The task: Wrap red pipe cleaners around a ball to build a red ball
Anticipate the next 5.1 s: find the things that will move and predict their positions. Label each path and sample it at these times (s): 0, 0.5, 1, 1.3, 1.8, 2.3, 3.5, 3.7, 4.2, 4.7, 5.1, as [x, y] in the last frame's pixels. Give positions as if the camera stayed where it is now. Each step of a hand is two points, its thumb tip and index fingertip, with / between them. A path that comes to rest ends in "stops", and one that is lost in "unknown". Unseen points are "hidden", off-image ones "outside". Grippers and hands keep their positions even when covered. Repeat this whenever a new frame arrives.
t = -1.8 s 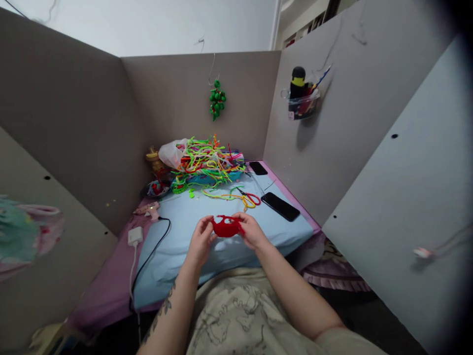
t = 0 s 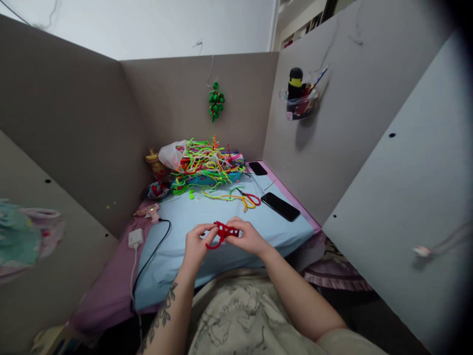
left hand: [217, 229]/[218, 228] [219, 231]/[221, 229] [219, 231]/[210, 227] [221, 231]/[210, 228] [221, 229]/[216, 220] [207, 220]/[206, 221] [220, 228]/[215, 215] [221, 230]/[219, 224] [222, 233]/[218, 226] [219, 228]/[218, 224] [223, 229]/[223, 227]
right hand: [226, 239]/[223, 234] [226, 237]/[224, 233] [226, 238]/[226, 234] [227, 237]/[227, 230] [224, 231]/[224, 230] [225, 231]/[226, 229] [232, 223]/[230, 220] [234, 221]/[232, 221] [231, 224]/[234, 228] [233, 219]/[234, 224] [232, 219]/[233, 224]

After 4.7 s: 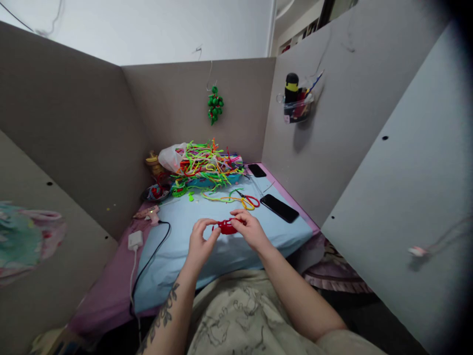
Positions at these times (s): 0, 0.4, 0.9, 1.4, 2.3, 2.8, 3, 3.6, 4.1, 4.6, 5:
left hand: [218, 229]/[217, 226] [221, 231]/[221, 229] [222, 231]/[224, 231] [217, 228]/[219, 228] [221, 234]/[224, 233] [217, 229]/[219, 232] [216, 228]/[218, 232] [218, 230]/[221, 232] [213, 227]/[215, 230] [216, 230]/[219, 233] [219, 231]/[221, 232]
right hand: [232, 221]/[233, 226] [230, 221]/[231, 226] [230, 222]/[231, 226] [229, 222]/[228, 226] [226, 226]/[225, 231] [236, 216]/[231, 216] [231, 223]/[228, 221] [228, 224]/[228, 230] [235, 216]/[231, 218] [228, 227]/[231, 230] [227, 228]/[228, 231]

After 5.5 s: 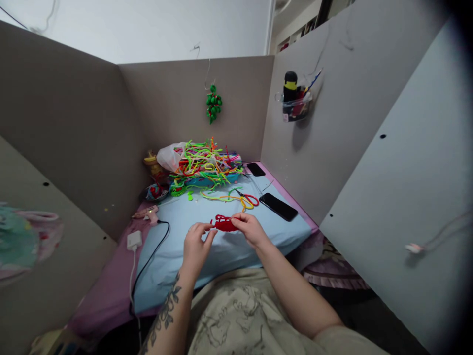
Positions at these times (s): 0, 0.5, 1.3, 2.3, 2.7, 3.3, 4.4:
red woven pipe cleaner ball: [225, 224] [223, 227] [222, 230] [220, 235] [220, 231] stops
right hand: [231, 221]/[231, 222] [228, 224]/[229, 226] [223, 225]/[227, 230] [223, 225]/[226, 230] [224, 223]/[224, 227] stops

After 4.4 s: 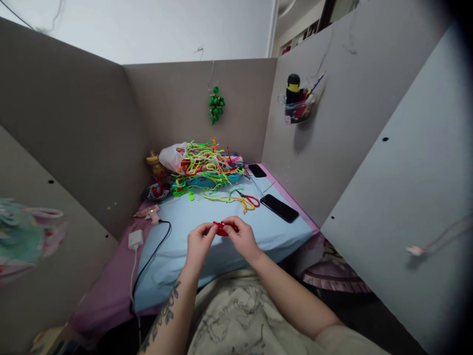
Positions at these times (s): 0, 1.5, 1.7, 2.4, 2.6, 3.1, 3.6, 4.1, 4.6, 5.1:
right hand: [226, 226]/[223, 225] [223, 232]/[220, 229] [224, 232]/[221, 228] [224, 232]/[224, 225] [224, 229]/[226, 226] [225, 229]/[226, 228] [232, 226]/[234, 223] [229, 227]/[229, 228] [230, 227]/[231, 230] [229, 233]/[229, 238]

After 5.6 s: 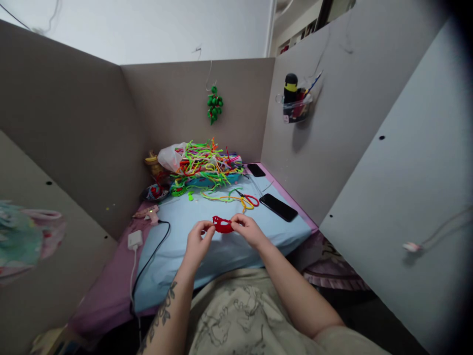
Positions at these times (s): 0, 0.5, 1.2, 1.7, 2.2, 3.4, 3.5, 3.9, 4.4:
red woven pipe cleaner ball: [223, 225] [221, 225] [216, 220] [216, 211] [203, 190] [204, 196] stops
white plastic bag: [172, 158] [172, 158] [172, 158] [172, 158] [172, 158] [171, 153] [165, 156] [181, 151] [181, 151]
left hand: [215, 227]/[216, 226] [219, 227]/[217, 230] [209, 226]/[209, 224] [212, 221]/[215, 220] [200, 200]/[202, 199] [199, 205]/[202, 204] stops
right hand: [232, 224]/[233, 227] [228, 227]/[228, 231] [223, 225]/[223, 227] [223, 212]/[224, 215] [231, 199]/[227, 195] [159, 174]/[159, 166] [152, 182]/[147, 170] [191, 142]/[185, 141] [211, 153]/[210, 150]

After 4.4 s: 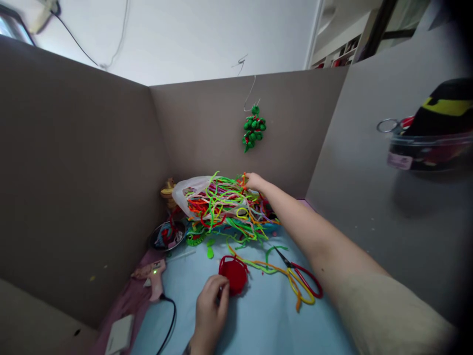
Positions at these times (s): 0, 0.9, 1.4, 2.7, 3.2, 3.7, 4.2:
bunch of orange pipe cleaners: [242, 181] [264, 164] [280, 154] [234, 266] [233, 261] [238, 265] [241, 268]
light green pipe cleaner: hidden [264, 167] [279, 156] [253, 286] [256, 304] [272, 314] [254, 347]
left hand: [227, 286]/[231, 285] [225, 287]/[229, 285] [238, 267]/[243, 259] [234, 254]/[233, 247] [251, 270]/[251, 261] [248, 267]/[250, 264] [247, 266]/[247, 264]
right hand: [243, 189]/[241, 183] [273, 150]/[272, 150] [304, 129]/[301, 131] [299, 259]/[295, 250] [254, 269]/[254, 274] [269, 254]/[267, 256] [279, 318]/[266, 312]

